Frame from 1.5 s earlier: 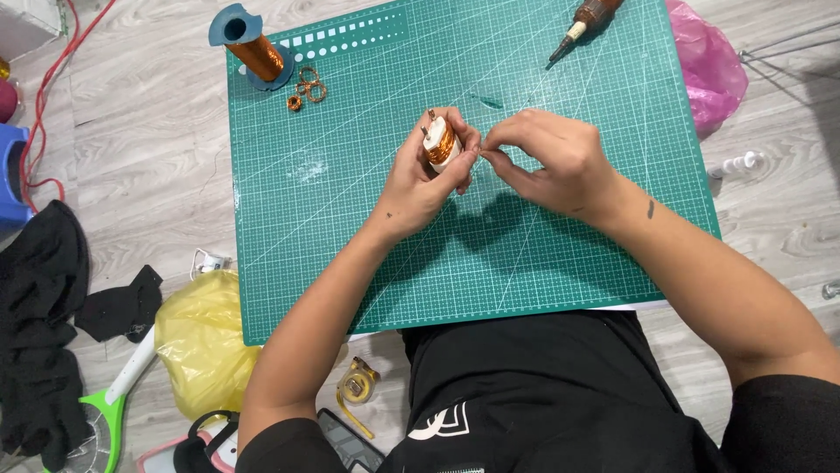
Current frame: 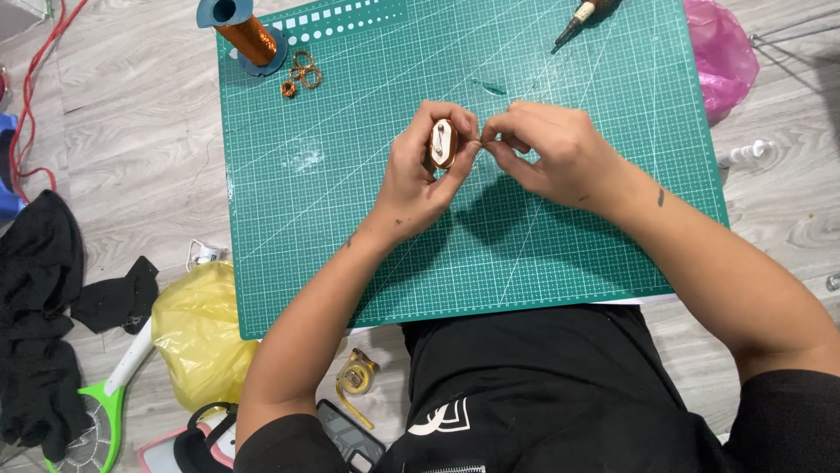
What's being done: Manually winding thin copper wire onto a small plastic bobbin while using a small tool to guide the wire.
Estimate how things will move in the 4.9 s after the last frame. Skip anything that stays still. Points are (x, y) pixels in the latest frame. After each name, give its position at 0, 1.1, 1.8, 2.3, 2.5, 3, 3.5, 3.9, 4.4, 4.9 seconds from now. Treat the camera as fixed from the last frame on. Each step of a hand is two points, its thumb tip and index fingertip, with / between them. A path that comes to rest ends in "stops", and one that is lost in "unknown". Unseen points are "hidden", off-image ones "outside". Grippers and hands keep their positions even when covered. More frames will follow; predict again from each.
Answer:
white USB charger wound with copper wire: (442, 143) (440, 143) (438, 142) (433, 136) (431, 136) (438, 144) (456, 154) (424, 134) (393, 118) (437, 136)
left hand: (476, 139)/(469, 130) (473, 137)/(466, 134) (474, 145)/(461, 135) (472, 139)/(458, 134) (471, 136)/(457, 133) (469, 136)/(465, 142) (467, 148)/(473, 148) (459, 132)/(452, 122) (428, 111)/(418, 102) (448, 142)/(453, 129)
right hand: (494, 131)/(482, 130) (499, 132)/(493, 133) (506, 135)/(505, 126) (516, 110)/(516, 103) (514, 119)/(513, 111) (505, 137)/(490, 135) (502, 140)/(488, 142) (519, 111)/(522, 104) (528, 101)/(535, 95) (536, 100)/(516, 67)

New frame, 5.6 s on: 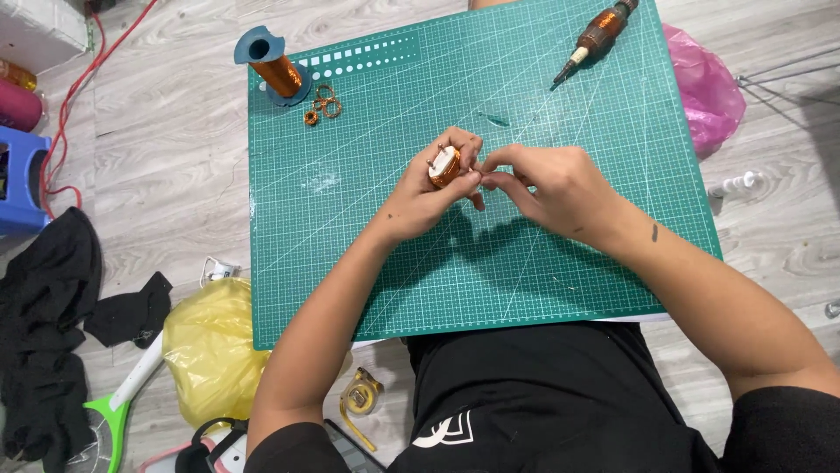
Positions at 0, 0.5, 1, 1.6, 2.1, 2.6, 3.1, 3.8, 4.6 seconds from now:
white USB charger wound with copper wire: (445, 166) (463, 169) (464, 160) (475, 171) (486, 178) (466, 150) (453, 139) (481, 178) (461, 141)
left hand: (481, 173)/(471, 170) (489, 181)/(498, 167) (485, 179)/(483, 135) (489, 190)/(490, 157) (495, 194)/(495, 160) (480, 166)/(469, 128) (470, 151)/(456, 117) (488, 196)/(490, 167) (474, 157)/(466, 123)
right hand: (496, 166)/(486, 163) (501, 157)/(491, 152) (502, 152)/(498, 152) (504, 148)/(506, 148) (512, 136)/(500, 138) (495, 162)/(492, 169) (499, 165)/(487, 162) (518, 133)/(506, 135) (498, 185)/(492, 182)

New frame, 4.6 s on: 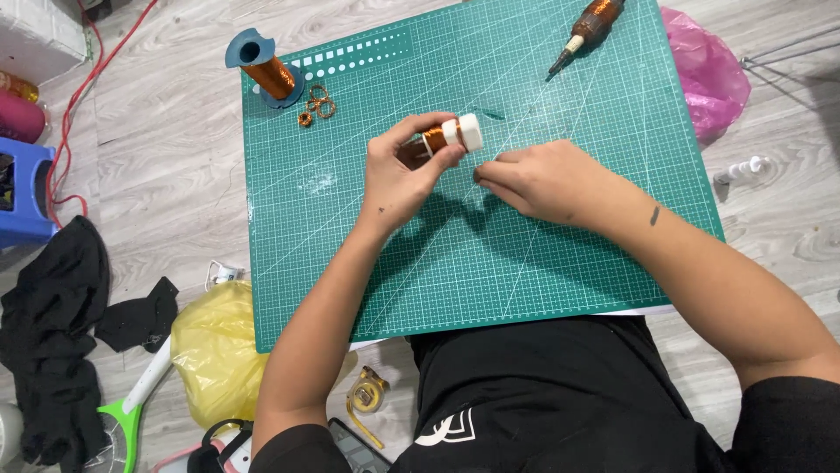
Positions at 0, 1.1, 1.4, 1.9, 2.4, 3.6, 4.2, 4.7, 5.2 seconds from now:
white USB charger wound with copper wire: (450, 135) (471, 167) (450, 146) (433, 129) (420, 119) (415, 124) (426, 134) (429, 136) (422, 125)
left hand: (464, 151)/(454, 117) (473, 182)/(479, 147) (449, 159)/(458, 128) (430, 139)/(439, 108) (418, 129)/(428, 101) (413, 141)/(425, 110) (413, 140)/(433, 116) (417, 142)/(436, 113) (414, 139)/(426, 102)
right hand: (491, 178)/(485, 176) (497, 156)/(490, 159) (493, 149)/(484, 156) (494, 153)/(490, 168) (493, 170)/(486, 136) (519, 128)/(518, 154) (501, 156)/(499, 169) (498, 137)/(484, 136) (531, 127)/(501, 99)

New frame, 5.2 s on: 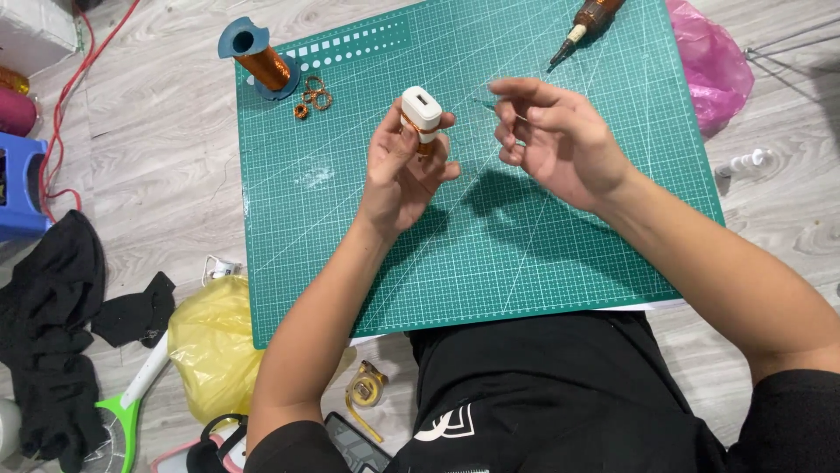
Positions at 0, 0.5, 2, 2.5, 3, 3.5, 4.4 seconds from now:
white USB charger wound with copper wire: (420, 117) (421, 111) (417, 106) (421, 108) (426, 106) (381, 89) (332, 78)
left hand: (411, 131)/(424, 94) (412, 121)/(426, 91) (414, 116)/(425, 87) (415, 119)/(423, 86) (426, 118)/(426, 86) (381, 97)/(379, 66) (334, 80)/(330, 63)
right hand: (532, 118)/(501, 90) (510, 127)/(540, 133) (503, 145)/(506, 127) (523, 132)/(484, 90) (518, 118)/(488, 72) (492, 145)/(475, 147) (502, 151)/(489, 162)

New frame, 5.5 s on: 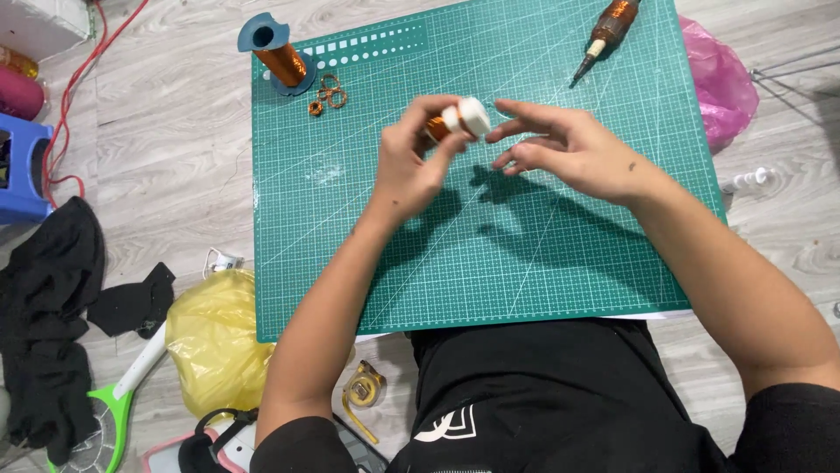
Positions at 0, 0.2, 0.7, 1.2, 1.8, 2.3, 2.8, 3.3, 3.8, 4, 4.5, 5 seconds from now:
white USB charger wound with copper wire: (458, 121) (481, 136) (472, 126) (445, 109) (455, 122) (489, 160) (504, 168) (450, 113) (486, 153) (497, 168) (461, 123) (455, 128)
left hand: (466, 134)/(461, 102) (488, 150)/(486, 117) (479, 138)/(476, 109) (456, 123)/(448, 94) (463, 130)/(459, 106) (485, 171)/(497, 138) (500, 173)/(506, 151) (461, 123)/(452, 102) (481, 164)/(488, 140) (492, 176)/(503, 153) (469, 131)/(460, 107) (461, 139)/(454, 119)
right hand: (517, 152)/(495, 102) (501, 158)/(487, 117) (498, 142)/(491, 104) (499, 162)/(489, 109) (500, 166)/(497, 171) (521, 125)/(507, 124) (522, 121)/(502, 116) (501, 159)/(486, 160) (522, 136)/(501, 139) (520, 124)/(505, 131) (491, 161)/(478, 168) (496, 156)/(483, 158)

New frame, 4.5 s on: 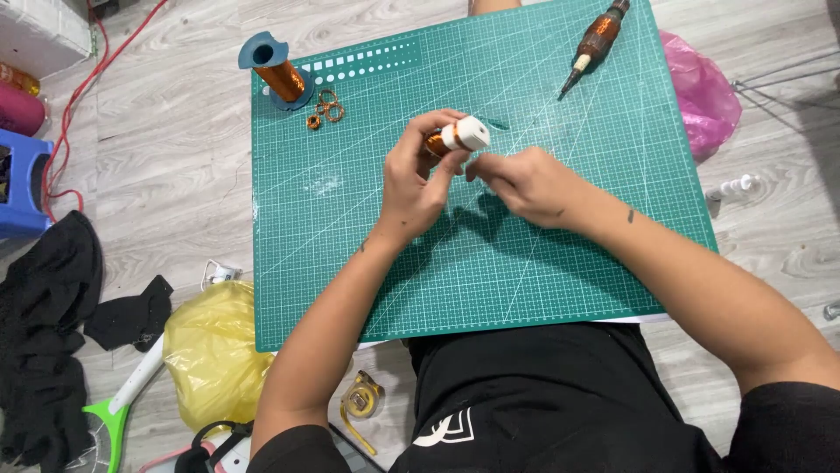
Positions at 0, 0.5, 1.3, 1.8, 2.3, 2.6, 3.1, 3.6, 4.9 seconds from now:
white USB charger wound with copper wire: (458, 137) (452, 142) (452, 138) (423, 123) (424, 128) (450, 146) (484, 179) (476, 165) (469, 166)
left hand: (465, 145)/(457, 122) (458, 152)/(451, 134) (458, 151)/(454, 129) (429, 127)/(427, 117) (436, 133)/(427, 117) (461, 156)/(453, 137) (486, 189)/(489, 167) (481, 178)/(480, 150) (473, 180)/(477, 156)
right hand: (486, 173)/(474, 179) (491, 168)/(479, 170) (490, 176)/(479, 180) (483, 175)/(481, 183) (481, 182)/(480, 190) (507, 158)/(492, 162) (520, 129)/(502, 136) (503, 154)/(488, 159) (495, 157)/(491, 154)

